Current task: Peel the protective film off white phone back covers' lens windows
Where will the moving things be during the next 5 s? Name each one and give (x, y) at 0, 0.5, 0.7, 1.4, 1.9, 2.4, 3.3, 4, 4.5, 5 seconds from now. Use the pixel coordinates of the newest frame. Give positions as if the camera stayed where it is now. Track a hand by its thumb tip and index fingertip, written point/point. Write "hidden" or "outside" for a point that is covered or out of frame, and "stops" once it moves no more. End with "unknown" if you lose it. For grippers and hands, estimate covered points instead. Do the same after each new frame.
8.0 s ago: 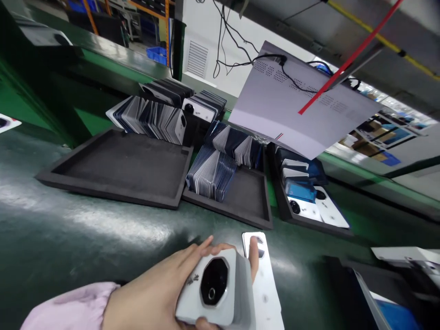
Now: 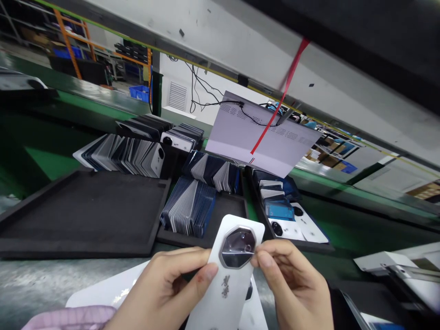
white phone back cover: (226, 282) (226, 283) (227, 282) (227, 284) (229, 286) (228, 284) (227, 284) (227, 284) (245, 300) (258, 313)
clear protective lens film: (240, 253) (240, 248) (242, 245) (244, 250) (251, 264) (243, 250) (242, 249) (245, 253) hidden hidden
left hand: (222, 261)/(236, 281) (246, 258)/(247, 261) (250, 254)/(249, 259) (220, 271)/(239, 283) (245, 252)/(245, 256) (220, 271)/(242, 272) (219, 270)/(239, 279) (220, 273)/(243, 280) unknown
right hand: (257, 249)/(253, 258) (254, 245)/(250, 256) (255, 246)/(251, 258) (256, 249)/(253, 262) (263, 255)/(260, 263) (257, 246)/(253, 257) (255, 246)/(252, 259) (255, 246)/(251, 260) (264, 241)/(260, 269) (259, 280)/(256, 295)

